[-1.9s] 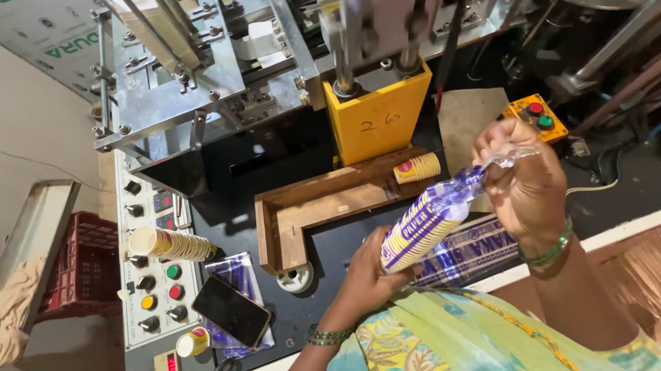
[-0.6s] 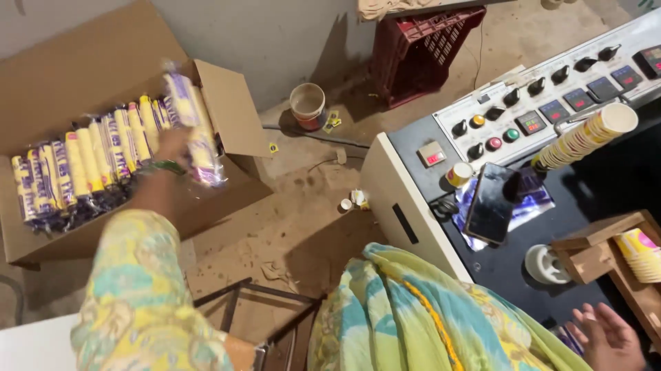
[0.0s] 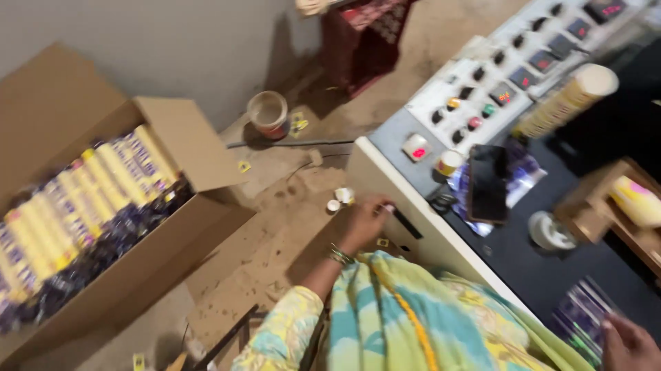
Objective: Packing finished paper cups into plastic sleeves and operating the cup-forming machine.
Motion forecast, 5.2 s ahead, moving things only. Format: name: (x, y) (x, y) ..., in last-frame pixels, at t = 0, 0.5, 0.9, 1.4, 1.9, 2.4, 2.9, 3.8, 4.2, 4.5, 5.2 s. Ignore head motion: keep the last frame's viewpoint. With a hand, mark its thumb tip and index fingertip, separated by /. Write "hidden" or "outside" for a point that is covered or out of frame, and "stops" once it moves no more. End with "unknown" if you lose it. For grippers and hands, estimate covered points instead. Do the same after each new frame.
clear plastic sleeve with purple print: (581, 319) (581, 319) (586, 366) (565, 341) (660, 368) (482, 224) (606, 314) (659, 316) (610, 314) (623, 334) (641, 338)
left hand: (390, 207)/(391, 202) (510, 294)/(522, 290) (581, 355)/(604, 340) (603, 318)/(595, 310) outside (603, 215)/(615, 202) outside outside outside outside outside
right hand: (607, 323)/(612, 325) (590, 340)/(595, 336) outside outside outside outside outside outside outside outside outside

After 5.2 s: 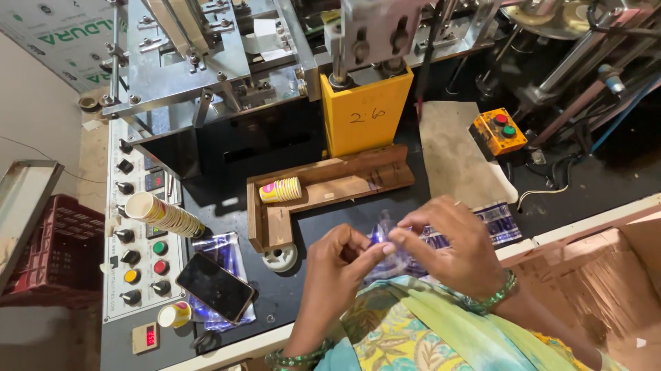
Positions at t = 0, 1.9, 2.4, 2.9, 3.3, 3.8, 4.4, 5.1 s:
clear plastic sleeve with purple print: (386, 253) hidden hidden (369, 207) (357, 217) (358, 227) (372, 212) (344, 232)
long stack of yellow paper cups: hidden outside outside outside (392, 150) (320, 179) (324, 184) (322, 193)
right hand: (400, 233)/(407, 220) outside outside outside (366, 169)/(368, 161) (328, 198)/(323, 198) (373, 181)/(368, 177) (346, 208)/(338, 177)

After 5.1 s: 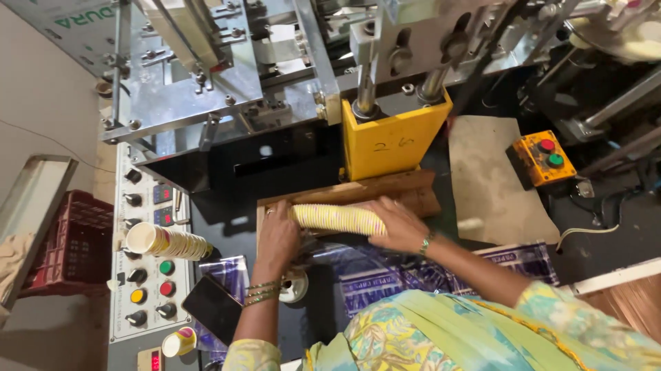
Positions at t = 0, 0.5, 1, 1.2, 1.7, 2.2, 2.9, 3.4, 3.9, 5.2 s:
clear plastic sleeve with purple print: (367, 263) (343, 224) (335, 199) (338, 199) (344, 236) (340, 253) (293, 242) (289, 241) (305, 213) (309, 297)
short stack of yellow paper cups: (305, 215) (360, 178) (333, 227) (328, 229) (343, 227) (344, 264) (328, 257) (339, 246) (299, 244) (284, 283)
long stack of yellow paper cups: (346, 220) (404, 278) (389, 334) (389, 346) (402, 355) (394, 305) (360, 284) (370, 305) (356, 330) outside
left hand: (290, 231)/(292, 228) (331, 207)/(335, 198) (307, 171)/(312, 159) (308, 168)/(314, 158) (354, 259)/(360, 246) (322, 235)/(324, 229) (250, 233)/(260, 227) (240, 230)/(248, 225) (264, 193)/(270, 187) (356, 355)/(356, 345)
right hand: (370, 240)/(364, 204) (378, 206)/(364, 162) (347, 268)/(334, 204) (352, 281)/(341, 203) (375, 283)/(366, 229) (378, 263)/(357, 259) (336, 243)/(324, 252) (354, 246)/(334, 247) (328, 274)/(310, 234) outside/(373, 321)

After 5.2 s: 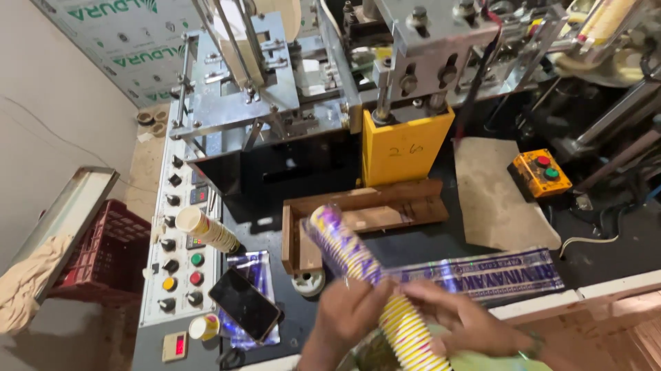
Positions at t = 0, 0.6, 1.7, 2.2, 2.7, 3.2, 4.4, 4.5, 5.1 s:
left hand: (388, 291)/(389, 278) (430, 234)/(424, 228) (391, 261)/(399, 213) (437, 287)/(436, 263) (425, 277)/(418, 252) (382, 226)/(395, 222) (376, 232)/(381, 219) (373, 239)/(383, 231) (420, 280)/(419, 261)
right hand: (427, 332)/(398, 282) (434, 258)/(418, 211) (429, 265)/(430, 274) (452, 280)/(429, 267) (516, 244)/(494, 232) (435, 204)/(425, 206) (417, 225)/(410, 211) (417, 225)/(408, 212) (441, 193)/(435, 191)

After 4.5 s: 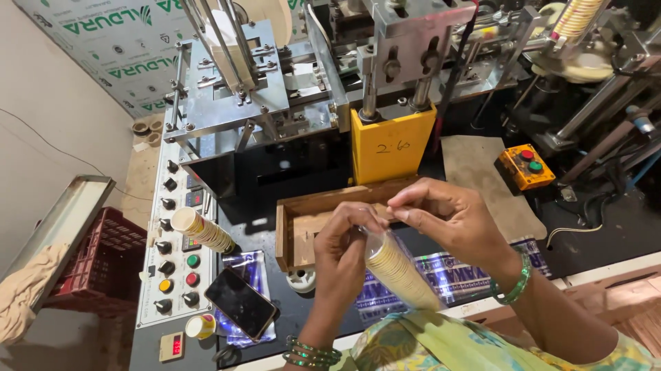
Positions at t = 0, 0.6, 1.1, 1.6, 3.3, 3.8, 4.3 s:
clear plastic sleeve with purple print: (398, 268) (413, 253) outside outside stops
long stack of yellow paper cups: (401, 272) (411, 261) outside outside stops
medium stack of yellow paper cups: (576, 19) (576, 19) hidden hidden outside outside (354, 209)
left hand: (365, 233)/(373, 225) (410, 269)/(408, 252) outside outside unknown
right hand: (406, 219)/(398, 207) (428, 187)/(422, 185) (388, 219)/(387, 213) (412, 216)/(417, 215) outside outside (395, 209)/(403, 196)

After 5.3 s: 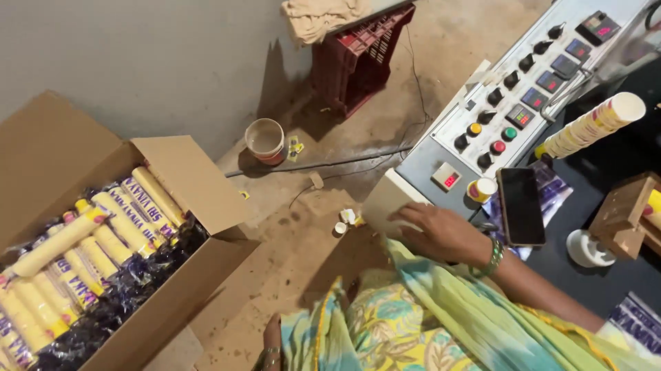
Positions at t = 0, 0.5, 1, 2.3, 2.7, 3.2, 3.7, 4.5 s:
beige cloth: (322, 18) (322, 18) (322, 18) outside outside outside outside (320, 12)
stack of white paper cup blanks: hidden hidden hidden hidden (343, 11) (333, 9) (334, 5) outside
right hand: (405, 236)/(394, 222) (311, 173)/(296, 164) (348, 26)/(344, 12) (353, 1)/outside (348, 12)/(357, 6) (330, 18)/(345, 4) (333, 13)/outside (340, 7)/outside

